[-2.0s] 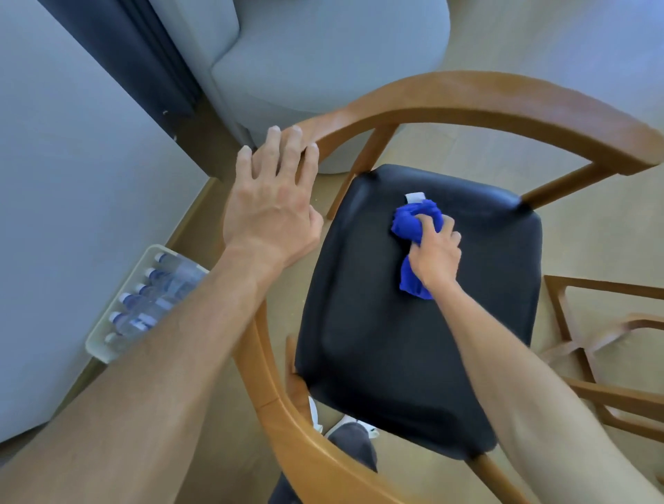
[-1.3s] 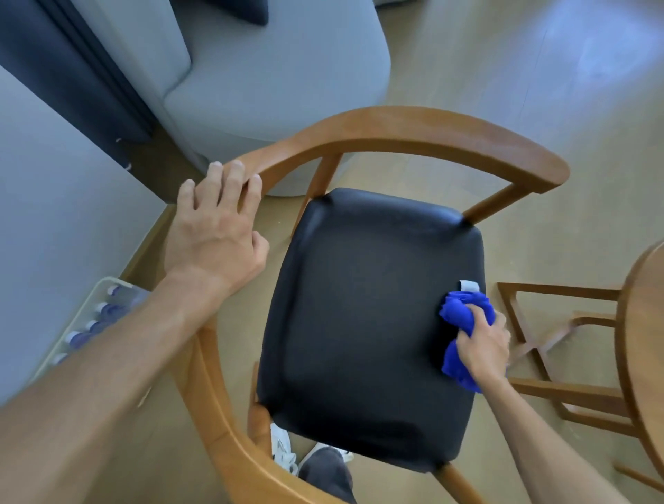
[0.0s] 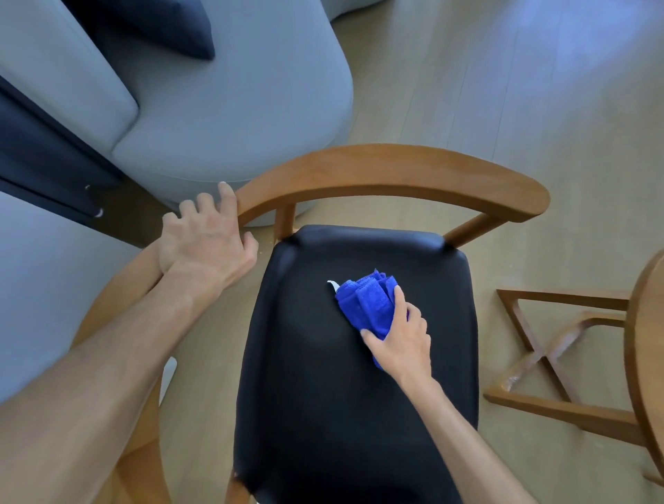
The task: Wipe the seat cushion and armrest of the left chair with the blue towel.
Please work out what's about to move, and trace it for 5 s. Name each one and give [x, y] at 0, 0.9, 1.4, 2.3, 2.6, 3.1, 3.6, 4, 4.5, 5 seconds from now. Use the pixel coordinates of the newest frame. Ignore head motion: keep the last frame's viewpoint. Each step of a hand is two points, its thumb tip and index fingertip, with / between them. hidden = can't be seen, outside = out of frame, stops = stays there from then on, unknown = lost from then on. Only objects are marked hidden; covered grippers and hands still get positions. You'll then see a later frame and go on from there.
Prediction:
blue towel: [368, 307] [376, 327] [397, 325] [380, 359] [467, 393] [331, 245] [298, 429] [342, 280] [433, 453] outside
left hand: [250, 227]/[219, 182] [246, 231]/[216, 184] [248, 231]/[217, 185] [237, 236]/[211, 186] [238, 235]/[211, 186] [246, 233]/[218, 182] [241, 237]/[215, 189] [241, 234]/[217, 185] [237, 232]/[214, 184] [243, 233]/[224, 180]
right hand: [363, 328]/[399, 287] [384, 340]/[385, 330] [402, 319]/[421, 289] [389, 374]/[372, 345] [464, 388]/[472, 365] [324, 251]/[328, 222] [305, 433]/[284, 430] [332, 293]/[333, 261] [445, 458]/[417, 455] outside

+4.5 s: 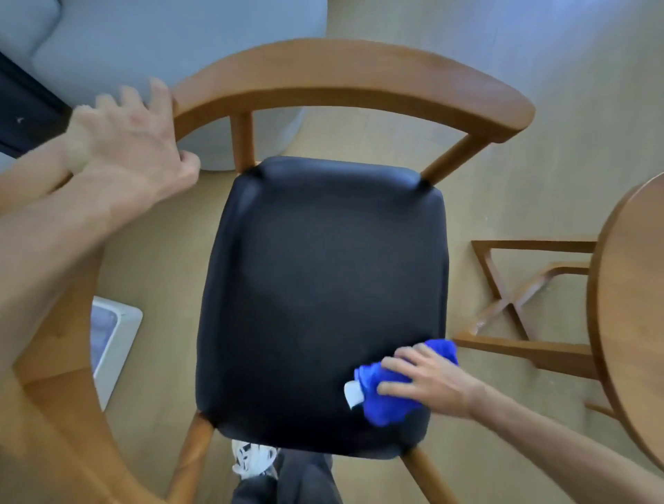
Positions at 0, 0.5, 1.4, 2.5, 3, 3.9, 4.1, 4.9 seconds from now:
blue towel: [399, 385] [426, 452] [448, 77] outside [126, 490] outside outside outside
left hand: [180, 145]/[146, 80] [186, 144]/[156, 72] [164, 167]/[173, 88] [94, 314]/outside [198, 499]/[106, 470] [140, 451]/[121, 411] [185, 472]/[172, 442] [300, 485]/[284, 448]
right hand: [411, 389]/[384, 387] [437, 480]/[413, 471] [428, 81]/[449, 42] [172, 113]/[166, 63] outside outside outside outside

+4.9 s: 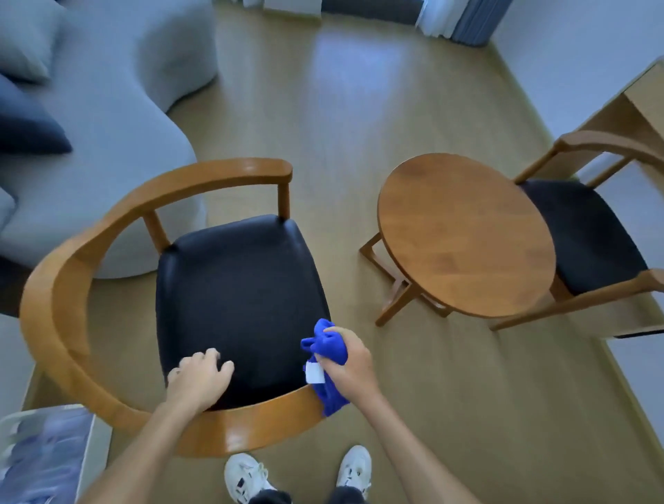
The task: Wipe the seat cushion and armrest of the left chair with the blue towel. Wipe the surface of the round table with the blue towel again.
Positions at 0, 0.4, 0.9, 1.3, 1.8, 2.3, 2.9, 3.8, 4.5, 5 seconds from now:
blue towel: [327, 364] [518, 273] outside outside outside outside outside [486, 244] [484, 208] [438, 191]
left hand: [224, 360]/[216, 358] [487, 251]/[480, 223] outside outside outside outside [656, 93]/[637, 86] [441, 223]/[423, 216] [430, 224]/[417, 212] [427, 225]/[415, 211]
right hand: [317, 357]/[318, 340] [585, 242]/[539, 226] outside outside outside outside outside/[662, 75] [482, 254]/[471, 237] [483, 213]/[475, 195] [440, 198]/[428, 183]

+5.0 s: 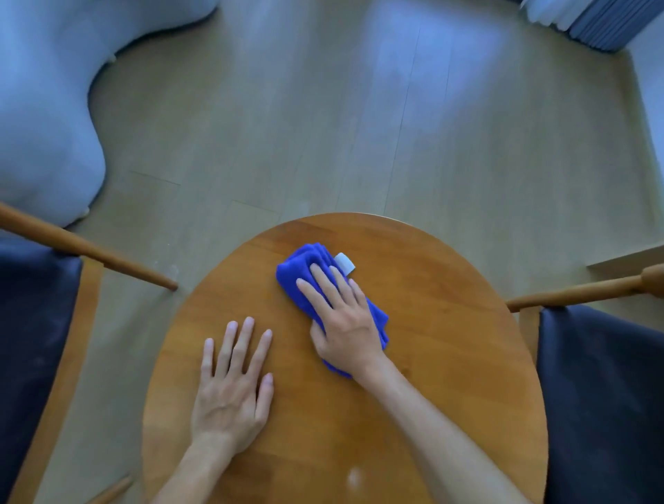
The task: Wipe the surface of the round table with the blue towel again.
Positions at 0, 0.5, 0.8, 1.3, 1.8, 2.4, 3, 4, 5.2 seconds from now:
blue towel: [328, 303] [311, 332] [348, 298] [250, 283] [390, 363] [428, 452] outside outside [285, 431]
left hand: [265, 371]/[261, 329] [282, 346]/[260, 303] [377, 311]/[357, 271] [261, 300]/[254, 271] [404, 381]/[407, 354] [453, 469]/[436, 432] [232, 417]/[227, 376] [235, 417]/[233, 374] [203, 406]/[197, 364]
right hand: [323, 320]/[310, 282] [368, 340]/[372, 305] [434, 372]/[442, 344] [436, 371]/[445, 342] [449, 372]/[450, 343] [451, 375]/[451, 350] outside outside [294, 478]/[268, 431]

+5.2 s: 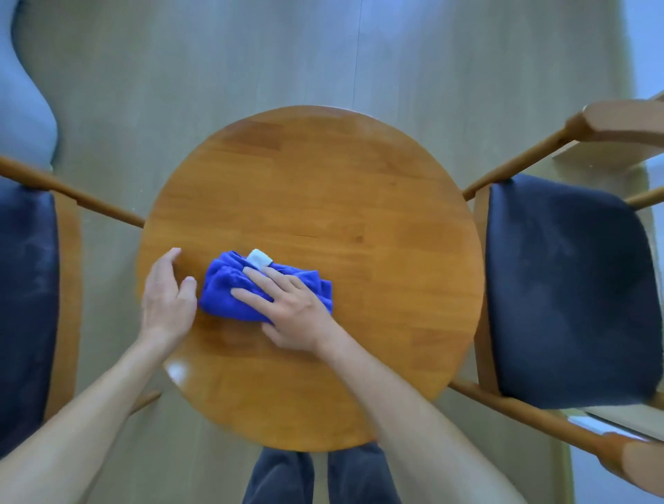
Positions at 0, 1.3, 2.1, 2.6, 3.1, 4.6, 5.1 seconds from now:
blue towel: [259, 291] [310, 267] [271, 337] [287, 219] [410, 164] [444, 391] outside
left hand: [186, 278]/[175, 249] [322, 284]/[331, 259] [278, 340]/[295, 327] [221, 250]/[209, 233] [223, 247]/[206, 225] [243, 262]/[233, 239] unknown
right hand: [273, 323]/[245, 291] [353, 249]/[356, 223] [348, 247]/[351, 223] [234, 228]/[243, 191] [394, 157]/[405, 124] [434, 403]/[411, 373] outside

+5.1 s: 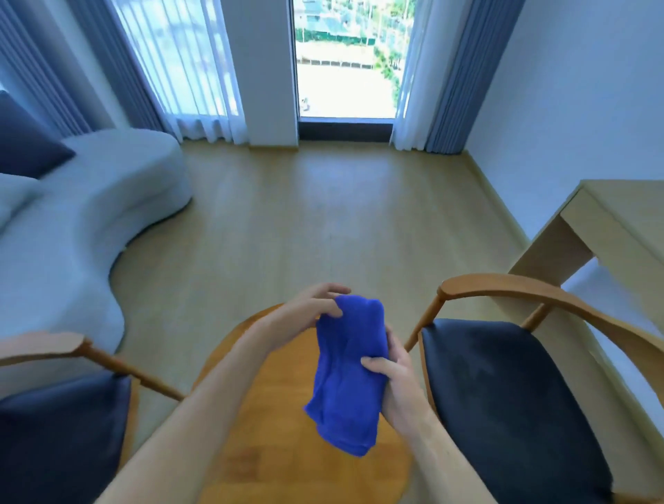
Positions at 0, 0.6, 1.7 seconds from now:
blue towel: [349, 372] [313, 306] [299, 373]
left hand: [341, 316]/[354, 299] [290, 209]/[308, 211] [252, 362]/[259, 355]
right hand: [358, 362]/[358, 322] [344, 293]/[334, 201] [346, 351]/[336, 345]

